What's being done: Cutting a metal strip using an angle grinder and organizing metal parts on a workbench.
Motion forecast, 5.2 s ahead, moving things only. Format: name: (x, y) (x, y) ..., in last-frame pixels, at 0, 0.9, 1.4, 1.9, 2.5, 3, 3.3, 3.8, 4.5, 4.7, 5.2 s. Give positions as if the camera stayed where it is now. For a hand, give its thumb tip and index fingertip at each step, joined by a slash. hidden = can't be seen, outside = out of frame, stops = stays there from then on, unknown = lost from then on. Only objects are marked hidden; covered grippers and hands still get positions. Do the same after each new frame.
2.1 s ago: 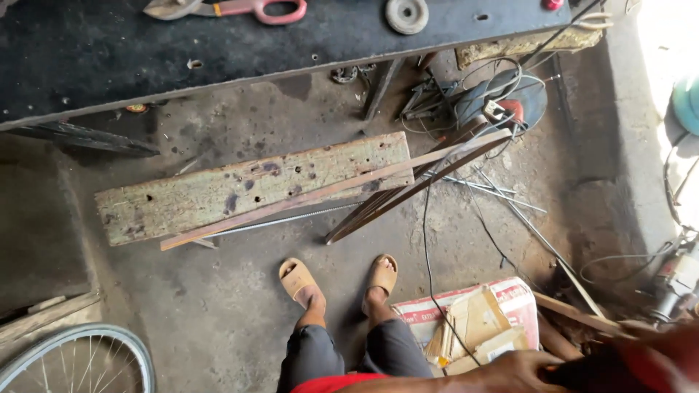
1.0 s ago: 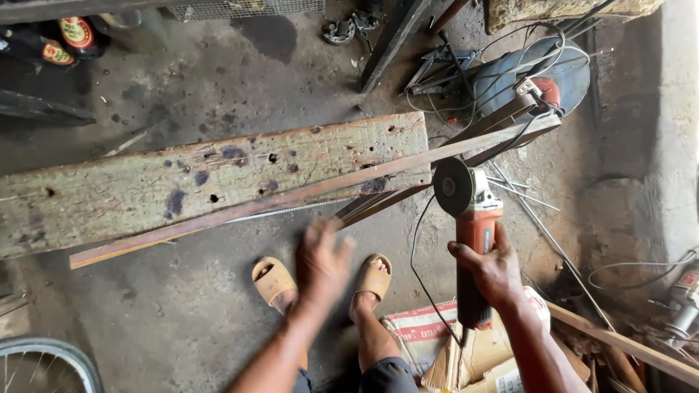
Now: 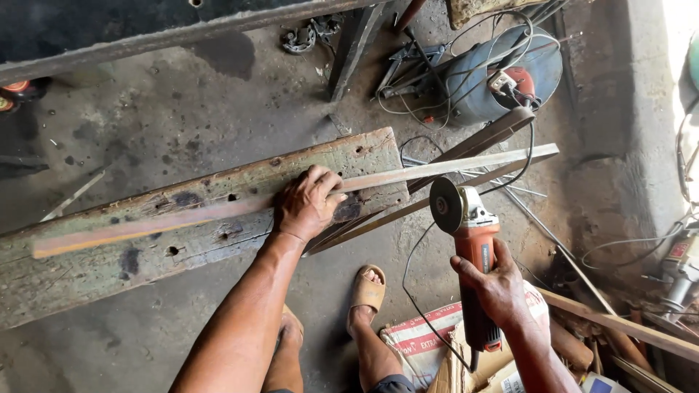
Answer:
orange angle grinder: (476, 253) (462, 231) (460, 233) (460, 230) (458, 221) (457, 223) (457, 225) stops
short rusty yellow metal strip: (224, 213) (245, 220) stops
left hand: (345, 198)/(338, 189) (351, 199)/(350, 194) stops
right hand: (457, 260)/(474, 256) (442, 235)/(465, 218) (437, 238)/(459, 222) (439, 233)/(461, 218) (439, 226)/(460, 211) (438, 228)/(459, 213) (437, 231)/(459, 214) (437, 233)/(459, 218) (435, 230)/(459, 215) (436, 229)/(458, 212) (437, 234)/(459, 221)

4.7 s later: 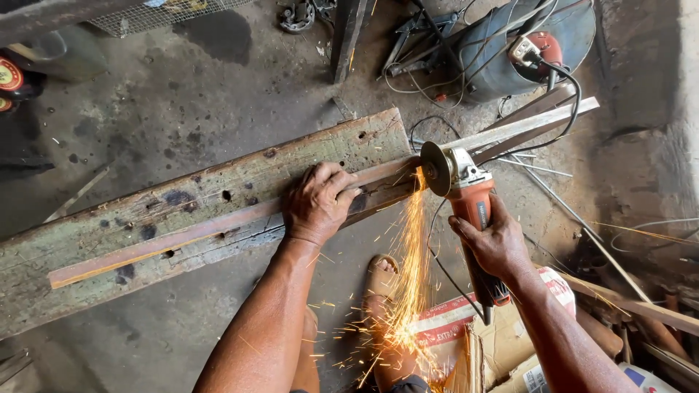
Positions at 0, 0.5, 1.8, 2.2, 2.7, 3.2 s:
orange angle grinder: (473, 213) (472, 219) (466, 219) (482, 252) (482, 274) (492, 317)
short rusty yellow metal strip: (237, 219) (237, 219) (246, 224) (234, 215) (238, 180) (238, 180)
long folded metal strip: (421, 183) (422, 184) (396, 194) stops
left hand: (357, 190)/(353, 185) (357, 190)/(352, 185) (355, 189)/(351, 182) (332, 180)/(328, 181) (442, 387)/(430, 336) (416, 373)/(411, 330)
right hand: (450, 221)/(475, 200) (451, 226)/(475, 210) (444, 225)/(470, 208) (461, 251)/(478, 242) (476, 271)/(478, 268) (493, 316)/(461, 308)

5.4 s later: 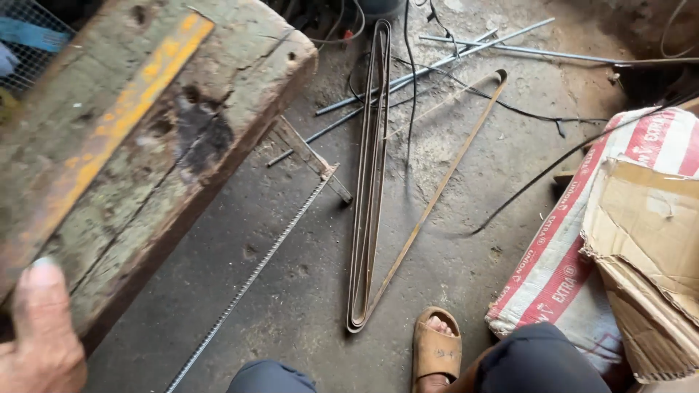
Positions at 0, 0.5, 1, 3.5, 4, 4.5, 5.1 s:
orange angle grinder: hidden (533, 23) (478, 185) (489, 211) stops
long folded metal strip: (371, 180) (371, 180) (371, 180) (375, 184) (366, 179) (360, 189) (356, 193)
left hand: (55, 281)/(42, 264) (48, 257)/outside unknown
right hand: (626, 35)/(652, 20) (548, 26)/(546, 20) (462, 176)/(481, 179) (431, 185)/(449, 187) (431, 162)/(455, 153) (491, 67)/(481, 63) outside

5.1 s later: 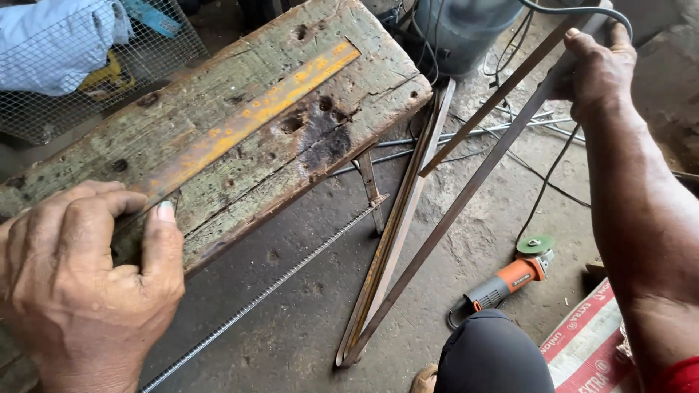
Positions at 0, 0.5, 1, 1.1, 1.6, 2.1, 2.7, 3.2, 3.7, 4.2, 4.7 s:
long folded metal strip: (398, 224) (395, 222) (396, 211) (396, 208) (379, 197) hidden (271, 346) (359, 350) (469, 191) (533, 280) (503, 165)
left hand: (153, 197)/(137, 206) (151, 197)/(131, 201) (133, 204)/(108, 199) (110, 208)/(83, 197) outside/(342, 375) unknown
right hand: (573, 29)/(588, 15) (591, 21)/(580, 3) outside outside unknown

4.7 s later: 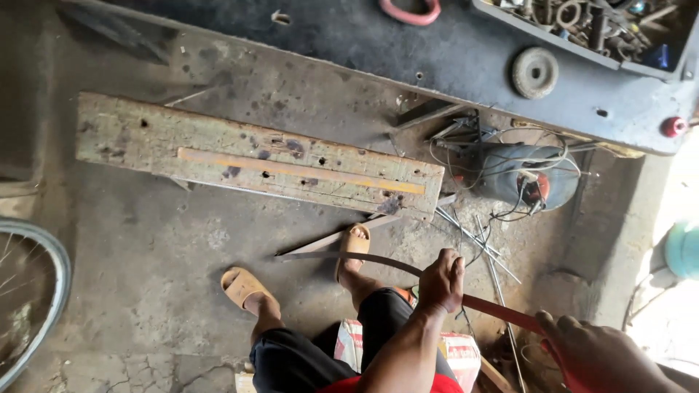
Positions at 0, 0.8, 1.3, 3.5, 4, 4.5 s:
long folded metal strip: (404, 267) (367, 291) (334, 326) outside (407, 338) (338, 211)
left hand: (461, 258)/(460, 258) (442, 330)/(430, 320) (417, 389)/(409, 382) unknown
right hand: (548, 352)/(539, 315) (540, 353)/(558, 348) (340, 353)/(339, 351) unknown

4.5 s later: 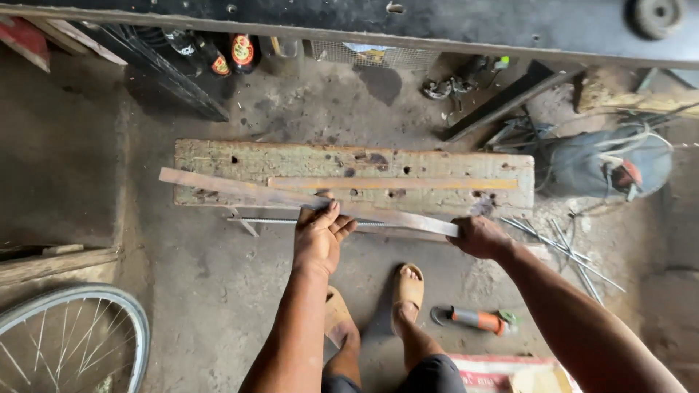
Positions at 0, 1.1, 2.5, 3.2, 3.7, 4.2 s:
long folded metal strip: (437, 227) (438, 223) (493, 200) (514, 219) (509, 204) (478, 195)
left hand: (338, 206)/(333, 202) (402, 160)/(376, 145) (423, 156)/(396, 147) (384, 175)/(371, 167) (395, 194)/(369, 160) (381, 194)/(352, 159)
right hand: (452, 242)/(451, 228) (442, 235)/(461, 244) (452, 201)/(473, 217) (492, 232)/(508, 241) (503, 219)/(515, 211) (474, 190)/(474, 175)

